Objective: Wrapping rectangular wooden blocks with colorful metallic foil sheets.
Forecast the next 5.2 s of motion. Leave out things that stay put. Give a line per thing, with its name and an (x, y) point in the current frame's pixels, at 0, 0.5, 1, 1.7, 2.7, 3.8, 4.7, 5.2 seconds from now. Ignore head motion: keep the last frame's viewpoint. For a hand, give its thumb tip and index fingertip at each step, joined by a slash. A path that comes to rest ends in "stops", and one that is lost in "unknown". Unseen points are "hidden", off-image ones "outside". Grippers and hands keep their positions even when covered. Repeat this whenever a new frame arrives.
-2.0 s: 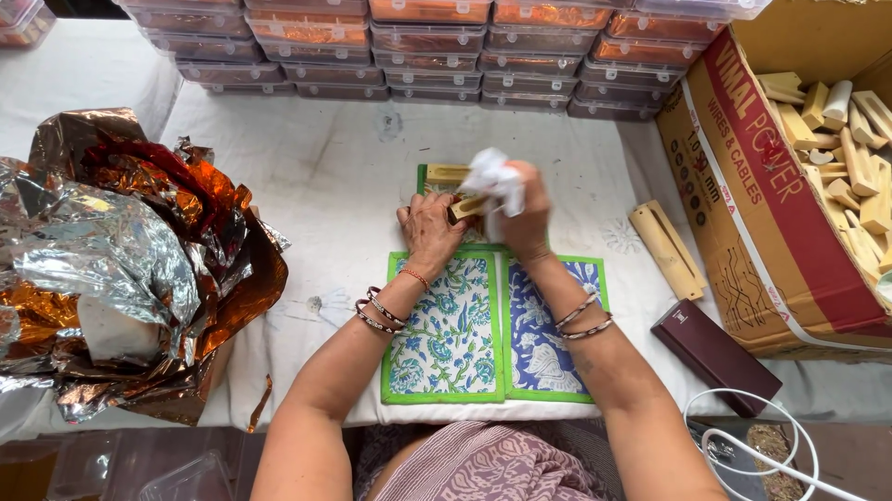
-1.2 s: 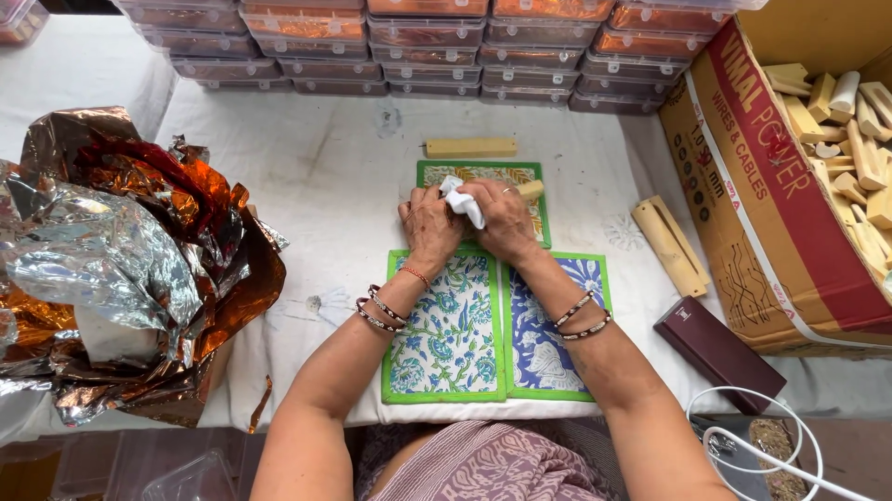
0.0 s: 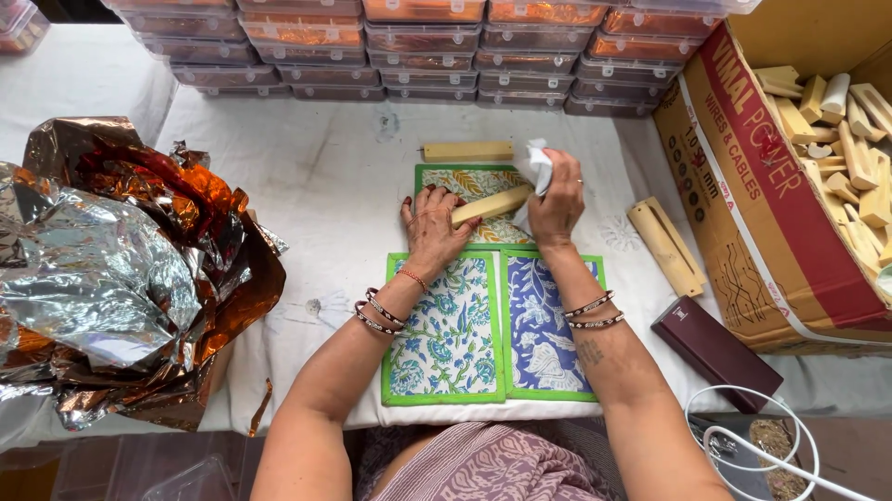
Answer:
white wiping cloth: (535, 170) (510, 184) (458, 207) (540, 170) (453, 204) (536, 171) (498, 177) (534, 169)
grooved rectangular wooden block: (492, 205) (481, 200) (481, 198) (482, 194) hidden (488, 204) (481, 221) (487, 206)
grooved rectangular wooden block: (467, 150) (467, 150) (467, 150) (478, 153) (504, 201) (488, 205) (473, 214) (484, 204)
left hand: (478, 221)/(462, 209) (468, 209)/(454, 205) (467, 228)/(453, 203) (444, 172)/(437, 145) (451, 220)/(446, 196) (463, 213)/(458, 195) (465, 215)/(452, 197) (469, 217)/(452, 195)
right hand: (547, 187)/(549, 155) (526, 192)/(514, 171) (468, 221)/(453, 199) (549, 185)/(557, 154) (458, 224)/(452, 188) (539, 179)/(538, 155) (511, 184)/(511, 162) (544, 184)/(543, 152)

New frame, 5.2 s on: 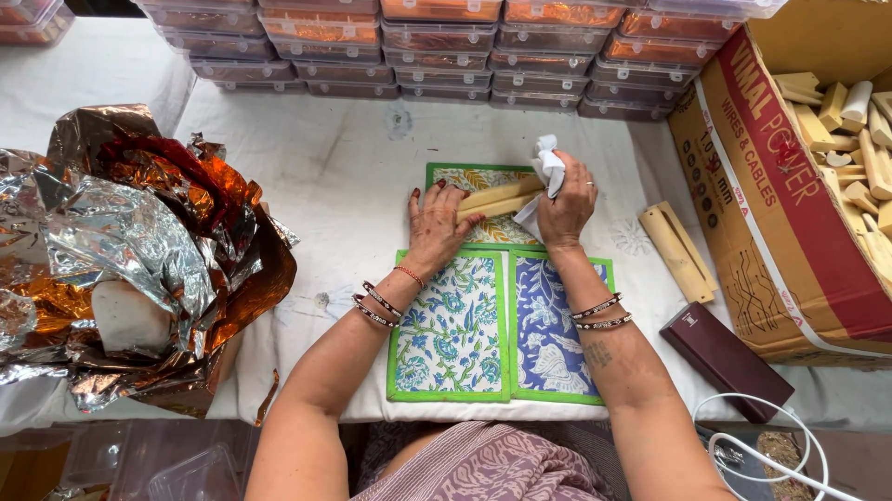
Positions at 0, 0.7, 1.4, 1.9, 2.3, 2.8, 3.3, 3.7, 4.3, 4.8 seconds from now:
white wiping cloth: (546, 170) (551, 169) (547, 171) (521, 181) (465, 205) (529, 169) (523, 177) (493, 184) (539, 171) (497, 179)
grooved rectangular wooden block: (499, 206) (499, 200) (500, 203) (491, 203) (490, 198) (488, 192) (496, 195) (480, 209) (497, 202) (483, 209)
grooved rectangular wooden block: (499, 193) (499, 191) (495, 191) (485, 191) (503, 182) (487, 185) (494, 188) (476, 204) (495, 190) (479, 200)
left hand: (481, 216)/(464, 193) (480, 222)/(464, 197) (479, 213)/(460, 206) (469, 207)/(453, 197) (451, 206)/(449, 190) (470, 215)/(457, 191) (471, 214)/(468, 200) (482, 230)/(473, 191) (478, 225)/(479, 194) (473, 210)/(466, 192)
right hand: (556, 184)/(556, 153) (562, 182)/(559, 159) (558, 182)/(559, 154) (529, 188)/(519, 170) (479, 201)/(470, 181) (542, 185)/(540, 153) (529, 185)/(522, 165) (506, 197)/(500, 169) (542, 176)/(549, 156) (512, 183)/(515, 159)

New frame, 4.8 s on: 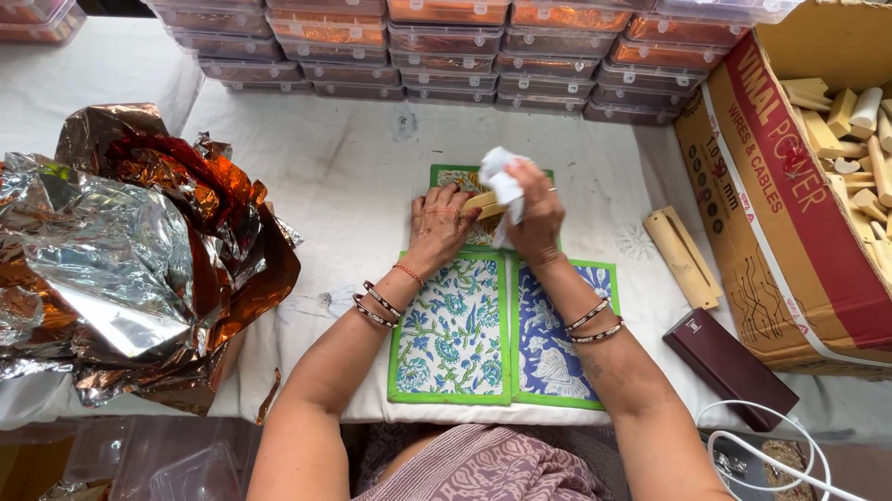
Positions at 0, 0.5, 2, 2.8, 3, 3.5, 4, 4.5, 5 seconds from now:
white wiping cloth: (502, 181) (538, 178) (597, 192) stops
grooved rectangular wooden block: (484, 202) (497, 196) (481, 199) (480, 194) (492, 183) (483, 188) (479, 190) (485, 191) (477, 190)
left hand: (478, 211)/(471, 193) (484, 221)/(467, 194) (476, 223)/(463, 186) (448, 215)/(463, 180) (449, 204)/(460, 177) (448, 200)/(458, 180) (467, 209)/(461, 180) stops
right hand: (517, 185)/(521, 161) (545, 191)/(539, 168) (499, 199)/(500, 185) (502, 207)/(502, 188) (514, 193)/(516, 178) (512, 195)/(505, 180) (507, 204)/(499, 178) (511, 186)/(517, 157) (500, 201)/(498, 178)

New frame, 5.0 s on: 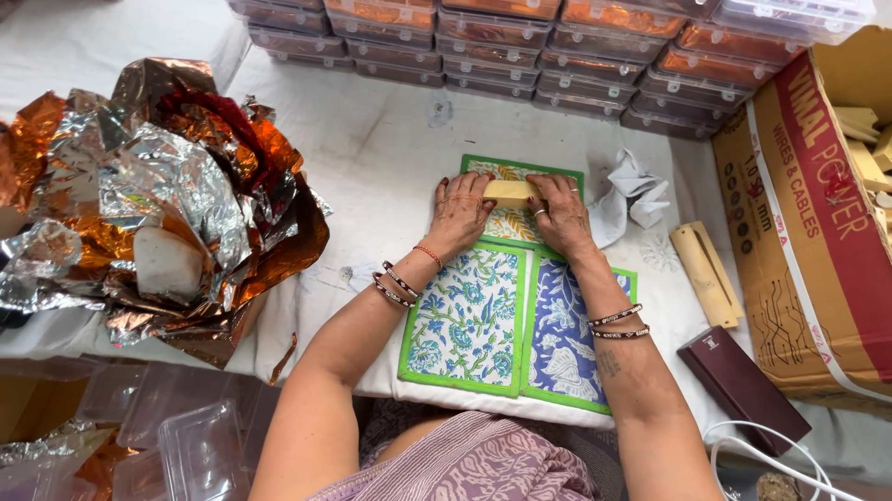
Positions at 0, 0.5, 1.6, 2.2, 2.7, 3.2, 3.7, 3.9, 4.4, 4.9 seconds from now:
grooved rectangular wooden block: (509, 196) (509, 197) (503, 197) (504, 197) (506, 196) (528, 186) (548, 175) (575, 172) stops
grooved rectangular wooden block: (509, 186) (509, 187) (503, 186) (505, 186) (507, 185) (530, 175) (552, 166) (582, 165) stops
orange and silver foil sheet: hidden hidden (146, 188) (131, 189) (379, 156) (478, 184) (471, 180) (463, 177) (488, 145) (495, 173)
left hand: (491, 204)/(490, 176) (509, 217)/(513, 190) (185, 221)/(184, 221) (160, 204)/(187, 229) (420, 195)/(435, 177) (501, 238)/(524, 206) (487, 230)/(506, 202) (481, 211)/(495, 194) (453, 155)/(469, 141) (460, 166)/(418, 134)
right hand: (531, 200)/(531, 177) (530, 199)/(532, 175) (532, 200)/(533, 177) (533, 199)/(534, 178) (534, 197)/(535, 177) (536, 201)/(538, 181) (567, 190)/(579, 175) (591, 188)/(608, 175) stops

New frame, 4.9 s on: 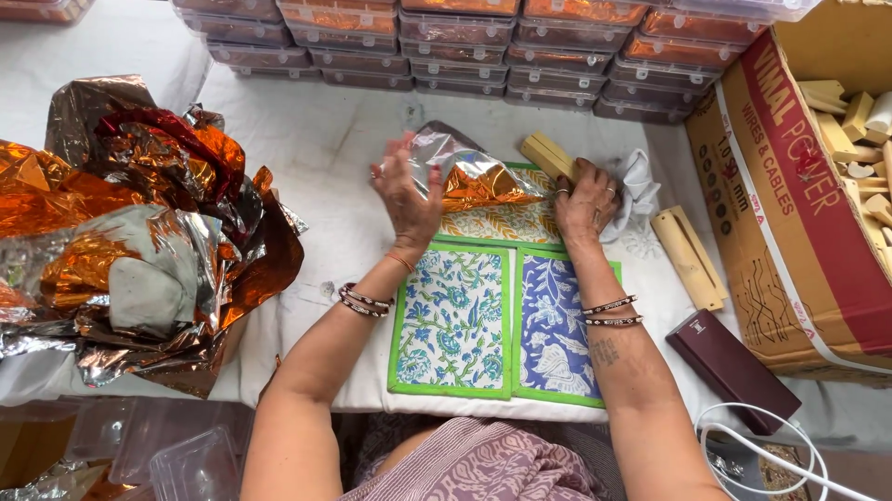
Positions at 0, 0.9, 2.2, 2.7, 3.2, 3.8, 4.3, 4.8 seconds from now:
grooved rectangular wooden block: (548, 160) (561, 170) (558, 150) (499, 179) (502, 176) (501, 175) (499, 168) (484, 204)
grooved rectangular wooden block: (553, 153) (566, 163) (565, 144) (502, 168) (505, 165) (503, 164) (500, 158) (484, 193)
left hand: (432, 166)/(386, 137) (463, 203)/(484, 194) (487, 211)/(483, 188) (474, 219)/(485, 222) (484, 209)/(483, 204) (482, 227)/(472, 202) (468, 207)/(467, 193) (460, 204)/(461, 175)
right hand: (562, 181)/(581, 160) (517, 194)/(521, 175) (569, 176)/(584, 155) (521, 194)/(528, 169) (523, 195)/(529, 169) (521, 195)/(528, 169) (516, 186)/(523, 159) (500, 214)/(494, 184)

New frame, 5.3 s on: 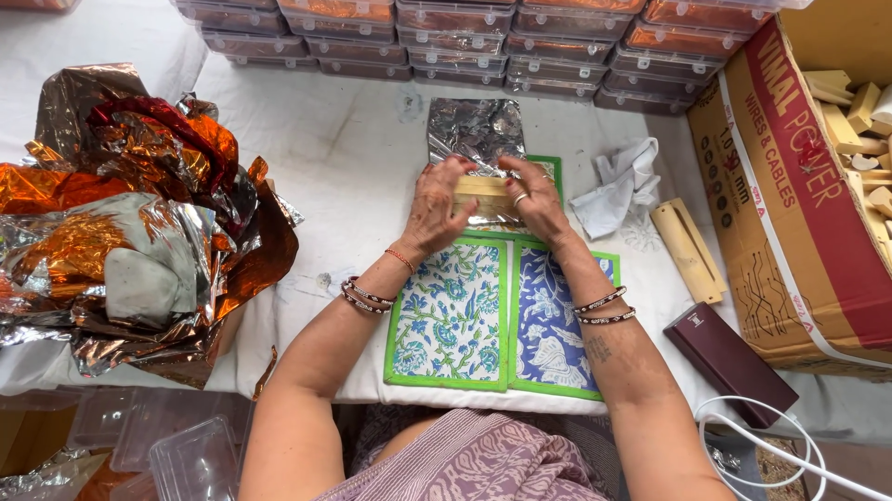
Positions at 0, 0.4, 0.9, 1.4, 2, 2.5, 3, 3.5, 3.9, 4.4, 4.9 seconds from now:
left hand: (476, 211)/(476, 173) (471, 190)/(468, 163) (476, 221)/(473, 216) (477, 217)/(474, 211) (479, 222)/(478, 217) (477, 205)/(473, 196) (460, 198)/(461, 181) (456, 179)/(455, 183) (482, 196)/(476, 185) (475, 201)/(480, 180) (469, 199)/(479, 179)
right hand: (507, 181)/(499, 159) (503, 180)/(497, 155) (510, 176)/(499, 172) (506, 178)/(496, 173) (498, 186)/(495, 173) (499, 217)/(491, 175) (502, 203)/(493, 176) (513, 186)/(511, 183) (514, 186)/(512, 182) (550, 161)/(570, 130) (510, 195)/(510, 185)

